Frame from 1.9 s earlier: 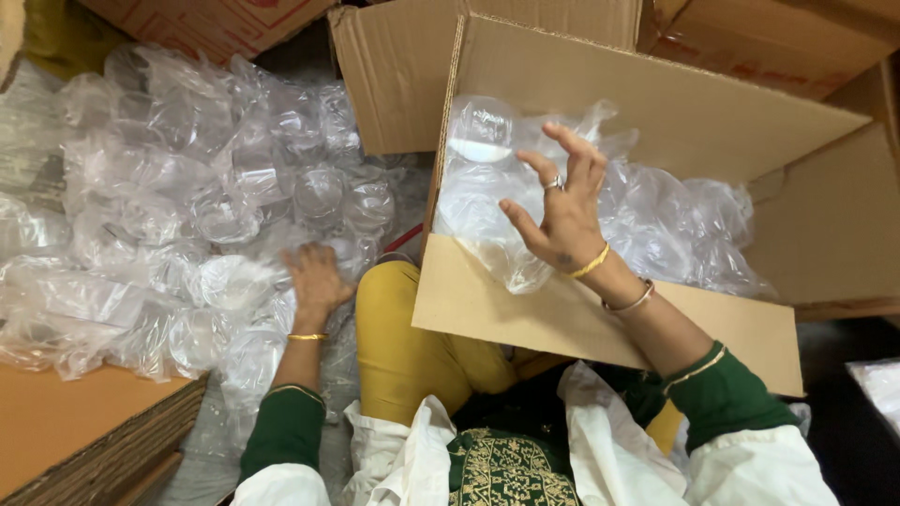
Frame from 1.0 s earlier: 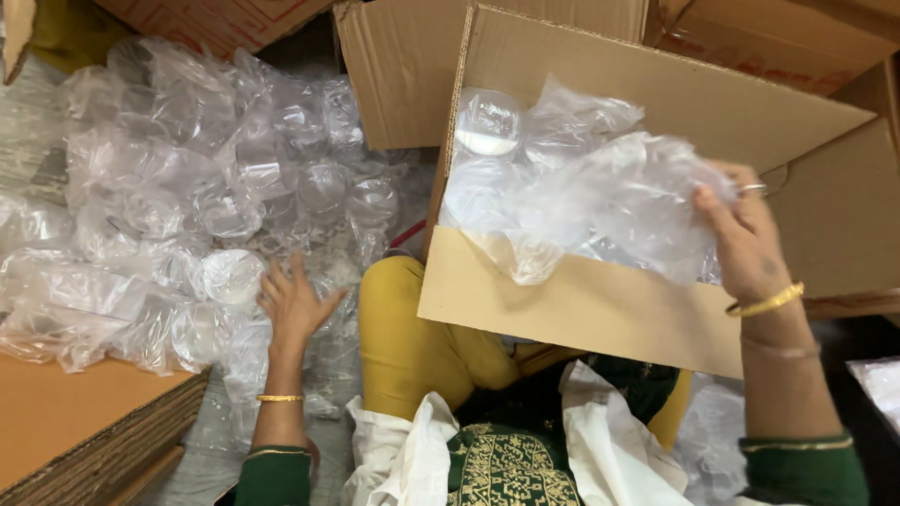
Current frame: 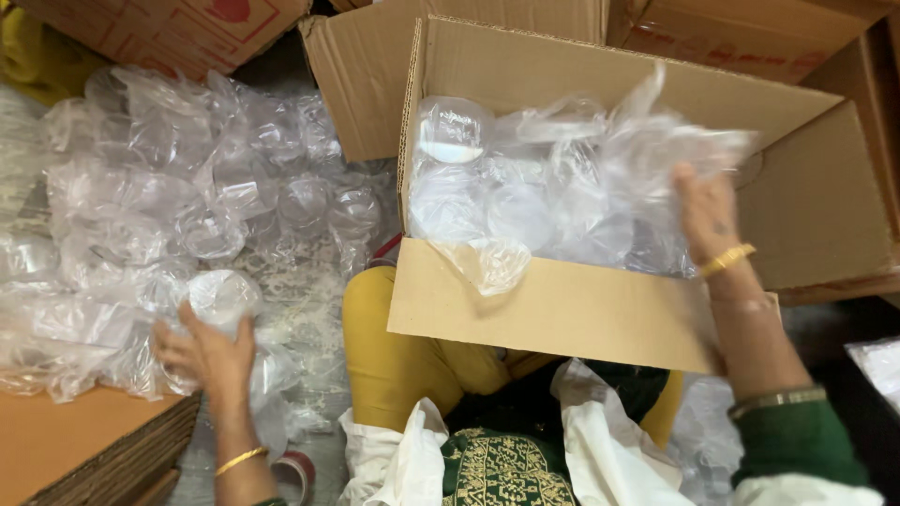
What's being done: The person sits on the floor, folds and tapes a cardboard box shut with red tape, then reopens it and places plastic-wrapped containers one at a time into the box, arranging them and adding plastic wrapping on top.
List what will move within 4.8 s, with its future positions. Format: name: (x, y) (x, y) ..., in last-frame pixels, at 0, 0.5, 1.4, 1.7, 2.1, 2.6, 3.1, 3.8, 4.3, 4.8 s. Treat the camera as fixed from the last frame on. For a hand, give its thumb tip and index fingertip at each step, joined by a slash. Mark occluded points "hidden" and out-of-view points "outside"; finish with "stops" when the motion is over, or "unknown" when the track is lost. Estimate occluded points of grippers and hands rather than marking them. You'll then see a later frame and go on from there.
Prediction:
plastic-wrapped clear container: (658, 166) (591, 168) stops
plastic-wrapped clear container: (264, 372) (270, 358) (717, 211) (672, 245) (672, 233) stops
plastic-wrapped clear container: (176, 358) (176, 358) (176, 358) (176, 358) (205, 371) (435, 325) (667, 178) (658, 162) stops
plastic-wrapped clear container: (222, 299) (222, 299) (222, 299) (222, 299) (222, 299) (222, 299) (225, 290) (374, 267) (767, 174) (735, 161)
left hand: (260, 311)/(179, 295) (334, 347)/(287, 308) (234, 286)/(143, 285) (242, 316)/(180, 305) (265, 376)/(205, 329) (438, 361)/(367, 309) (266, 264)/(196, 240) (414, 314)/(356, 290) (305, 390)/(267, 342) (300, 363)/(262, 322)
right hand: (665, 174)/(654, 178) (602, 198)/(621, 166) (754, 224)/(774, 185) (682, 239)/(693, 226) (615, 241)/(644, 200) (460, 374)/(480, 288) (687, 166)/(699, 160) (464, 340)/(481, 228) (796, 151)/(852, 129) (796, 125)/(817, 99)

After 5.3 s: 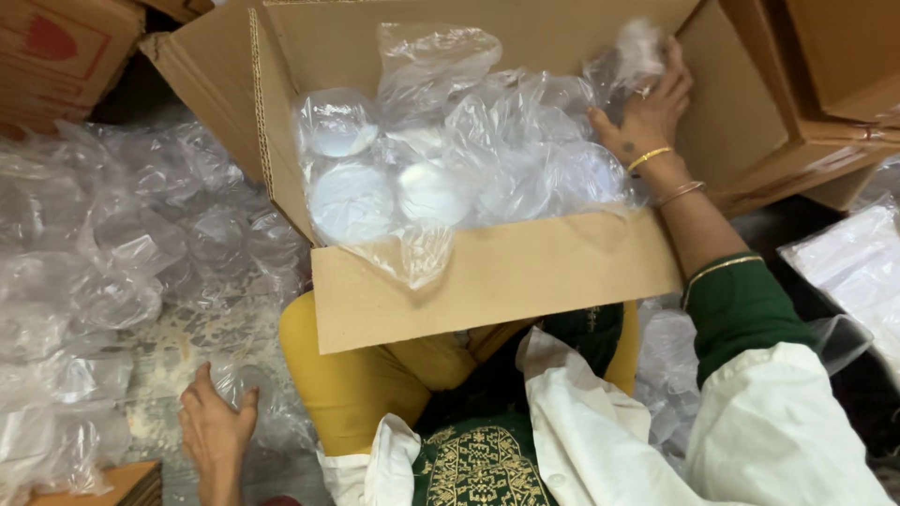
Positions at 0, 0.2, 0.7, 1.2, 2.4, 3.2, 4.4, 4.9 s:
open cardboard box: (485, 162) (485, 162) (485, 162) (485, 162) (485, 162) (485, 162) (485, 162) (478, 192)
plastic-wrapped clear container: (622, 84) (631, 73) (617, 96) (626, 116) (626, 116) (626, 116) (626, 116) hidden
plastic-wrapped clear container: (245, 394) (239, 387) (172, 385) (510, 292) (659, 184) (660, 185) (646, 177) hidden
left hand: (255, 394)/(201, 365) (249, 388)/(194, 360) (201, 379)/(115, 387) (480, 359)/(432, 362) (442, 309)/(427, 277) (440, 305)/(426, 275) (283, 156)/(251, 80) (430, 227)/(416, 141)
right hand: (587, 115)/(640, 73) (609, 104)/(646, 41) (587, 114)/(611, 74) (463, 345)/(515, 244) (625, 209)/(622, 158) (612, 200)/(617, 134) (819, 49)/(798, 16) (568, 172)/(603, 107)

